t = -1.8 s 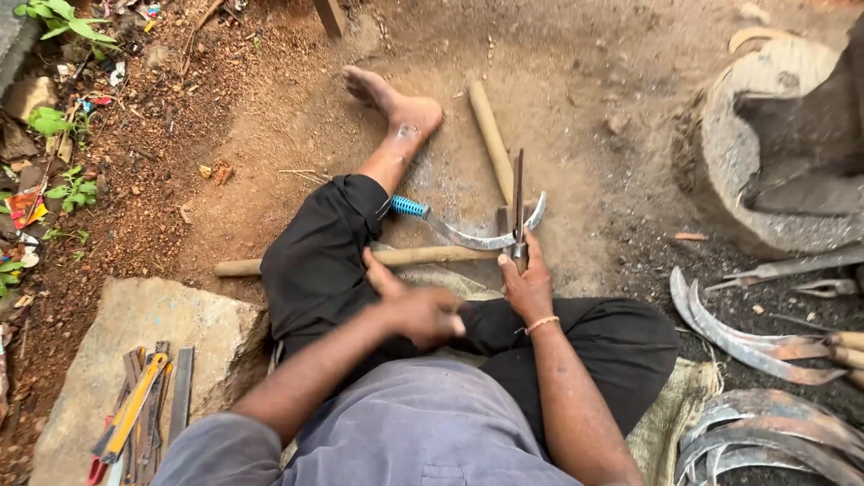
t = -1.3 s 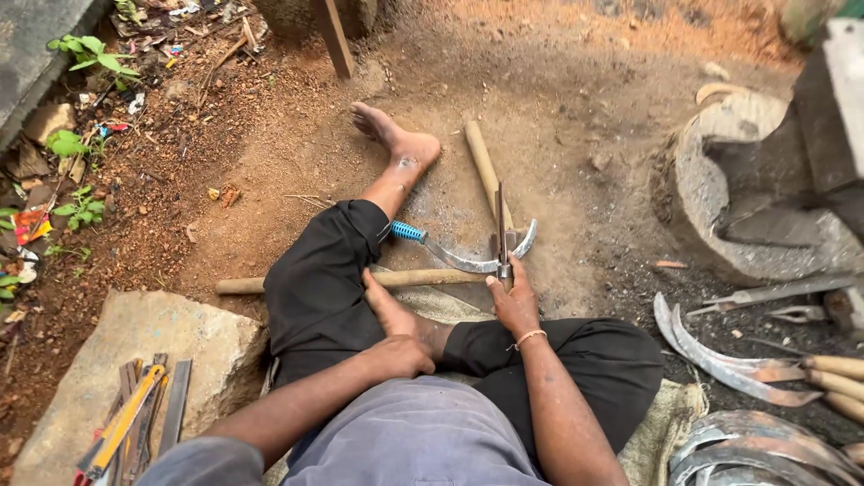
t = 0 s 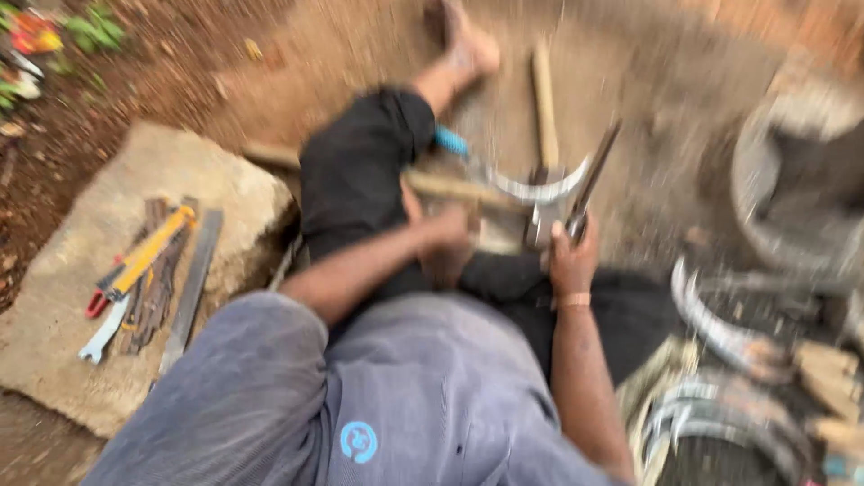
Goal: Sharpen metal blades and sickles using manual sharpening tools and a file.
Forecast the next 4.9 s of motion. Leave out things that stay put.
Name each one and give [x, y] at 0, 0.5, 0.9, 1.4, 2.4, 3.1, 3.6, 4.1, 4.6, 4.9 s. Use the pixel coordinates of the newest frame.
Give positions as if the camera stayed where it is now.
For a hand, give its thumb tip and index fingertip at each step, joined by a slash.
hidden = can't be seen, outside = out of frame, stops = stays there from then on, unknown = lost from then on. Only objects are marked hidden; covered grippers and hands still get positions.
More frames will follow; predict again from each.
curved sickle with blue handle: [513, 188] [513, 188] [497, 199] [493, 207] [472, 170] stops
long dark metal file with handle: [593, 182] [596, 206] [597, 204] [590, 208] [534, 211] [528, 220] [517, 202] [540, 172] [524, 218] [525, 220]
left hand: [476, 240]/[475, 228] [471, 193]/[458, 192] [472, 180]/[470, 168] [477, 168]/[478, 177] [518, 199]/[501, 188] [515, 205]/[496, 192] stops
right hand: [557, 227]/[584, 208] [557, 247]/[584, 232] [558, 249]/[587, 235] [556, 253]/[585, 235] [556, 261]/[562, 230] [548, 265]/[551, 237] [531, 252]/[530, 221] [542, 225]/[550, 194] [544, 265]/[546, 236] [545, 272]/[546, 240]

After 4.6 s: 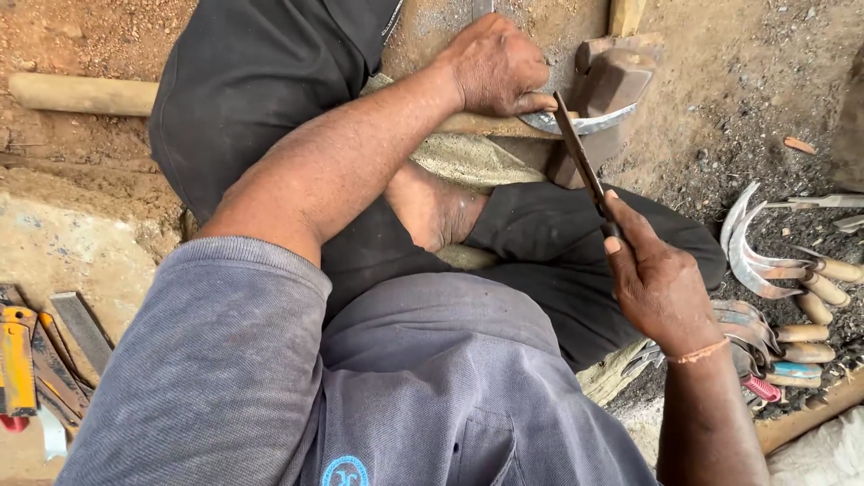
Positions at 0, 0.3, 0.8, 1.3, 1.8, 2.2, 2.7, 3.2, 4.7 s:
long dark metal file with handle: [582, 162] [578, 157] [598, 132] [566, 125] [535, 75] [536, 76] [548, 115] [564, 169] [535, 102]
left hand: [551, 112]/[518, 85] [549, 115]/[518, 91] [546, 107]/[515, 87] [545, 114]/[515, 91] [541, 115]/[513, 96] [541, 113]/[513, 96] [538, 117]/[513, 102] [536, 116]/[514, 101] [528, 114]/[497, 96]
right hand: [610, 241]/[614, 193] [605, 242]/[610, 194] [621, 205]/[636, 157] [573, 193]/[580, 151] [554, 166]/[561, 126] [557, 173]/[561, 133] [561, 196]/[566, 153] [575, 240]/[582, 191] [552, 194]/[559, 153]

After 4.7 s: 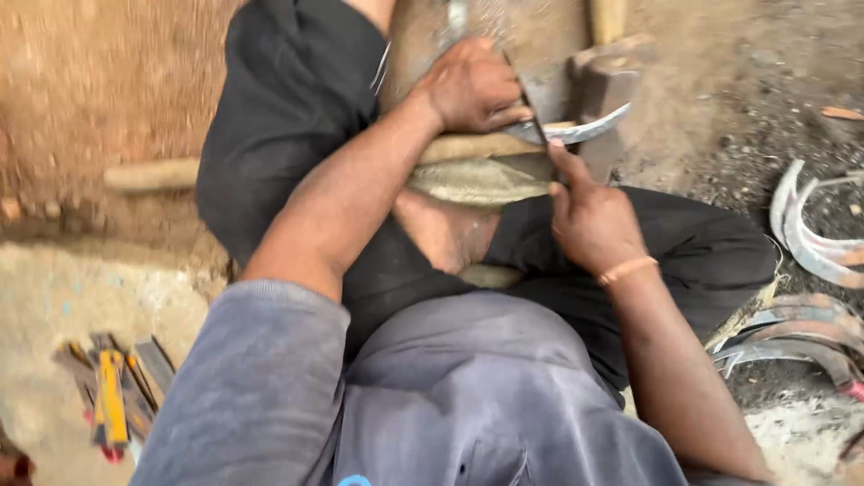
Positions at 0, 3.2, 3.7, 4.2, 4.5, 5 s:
curved sickle with blue handle: [521, 131] [420, 329] stops
long dark metal file with handle: [531, 108] hidden hidden [562, 87] [580, 112] [573, 122]
left hand: [527, 120]/[496, 107] outside [229, 207]/[155, 172] unknown

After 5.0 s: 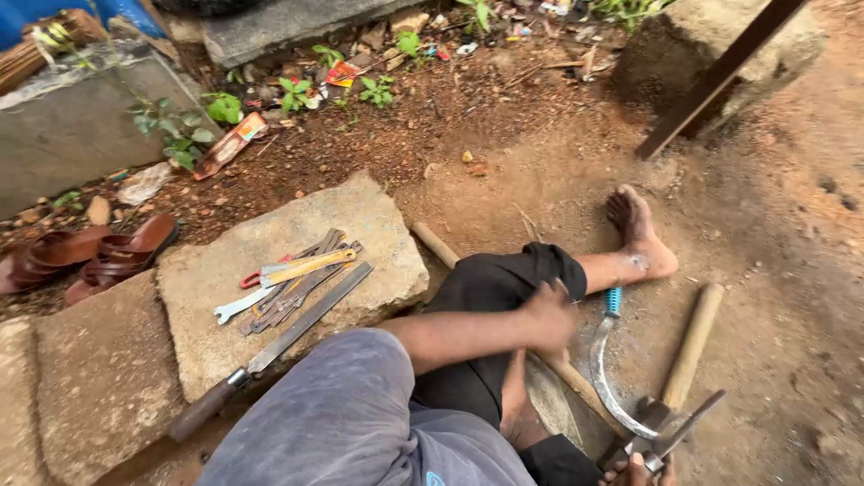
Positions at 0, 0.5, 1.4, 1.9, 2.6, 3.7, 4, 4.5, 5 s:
curved sickle with blue handle: [598, 374] [598, 374] [659, 377] [656, 370] [663, 372] [660, 377] [659, 377] [662, 382] [653, 383]
long dark metal file with handle: [686, 428] [682, 432] [674, 442] [657, 440] [651, 410] [650, 431] [689, 419] [648, 393] [648, 403]
left hand: [560, 362]/[567, 324] [571, 380]/[592, 366] [645, 405]/[637, 388] [644, 410]/[631, 390] [643, 416]/[628, 397] [637, 419]/[623, 399] [640, 415]/[622, 396] [639, 415]/[624, 397] [630, 417]/[616, 395]

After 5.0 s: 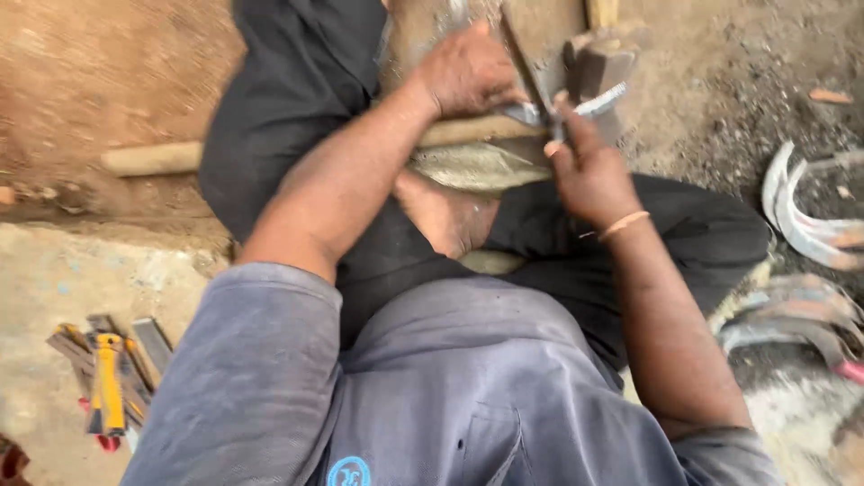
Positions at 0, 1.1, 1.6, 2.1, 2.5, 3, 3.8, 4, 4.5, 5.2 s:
curved sickle with blue handle: [516, 111] [513, 107] [512, 108] [507, 113] [511, 116] [510, 113] [503, 112] [505, 116] [502, 111] [474, 102]
long dark metal file with handle: [528, 74] [554, 134] [538, 109] [523, 66] [551, 144] [550, 139] [548, 143] [537, 130] [511, 90] [581, 123]
left hand: [521, 99]/[492, 86] [530, 94]/[499, 80] [525, 97]/[494, 85] [517, 99]/[488, 94] [525, 100]/[489, 92] [525, 95]/[490, 93] [519, 94]/[483, 89] [519, 100]/[489, 88] [511, 107]/[485, 98] [493, 87]/[472, 73]
right hand: [553, 155]/[560, 108] [593, 212]/[592, 160] [575, 186]/[572, 146] [558, 144]/[558, 96] [584, 221]/[582, 175] [571, 216]/[569, 173] [584, 218]/[585, 170] [565, 196]/[562, 152] [546, 163]/[539, 124] [583, 212]/[585, 180]

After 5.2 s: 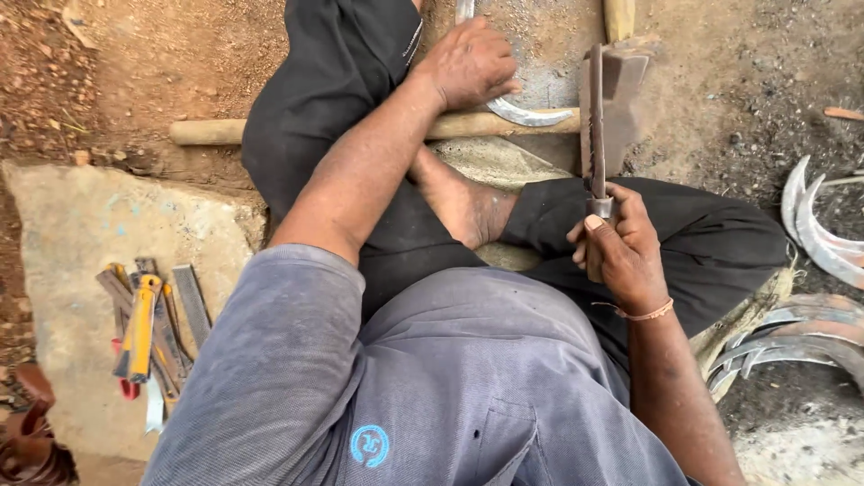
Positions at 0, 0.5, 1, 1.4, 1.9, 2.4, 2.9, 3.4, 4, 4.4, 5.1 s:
curved sickle with blue handle: [495, 105] [506, 108] [506, 115] [508, 116] [508, 120] [499, 117] [506, 120] [503, 111] [498, 121] [499, 120] [492, 125]
long dark metal file with handle: [597, 128] [573, 132] [557, 134] [555, 140] [546, 136] [557, 109] [541, 135] [521, 93] [526, 118] [530, 125] [499, 76]
left hand: [515, 92]/[496, 78] [508, 102]/[498, 84] [524, 103]/[495, 90] [525, 106]/[496, 91] [514, 104]/[490, 93] [516, 101]/[491, 92] [516, 107]/[493, 96] [514, 106]/[492, 95] [514, 106]/[499, 97] [514, 107]/[492, 98] [503, 111]/[485, 101]
right hand: [594, 216]/[598, 185] [587, 209]/[598, 158] [588, 207]/[588, 159] [583, 215]/[584, 170] [558, 210]/[561, 166] [582, 184]/[588, 136] [562, 207]/[565, 161] [542, 176]/[545, 131] [546, 194]/[554, 148] [543, 193]/[548, 149] [516, 163]/[521, 119]

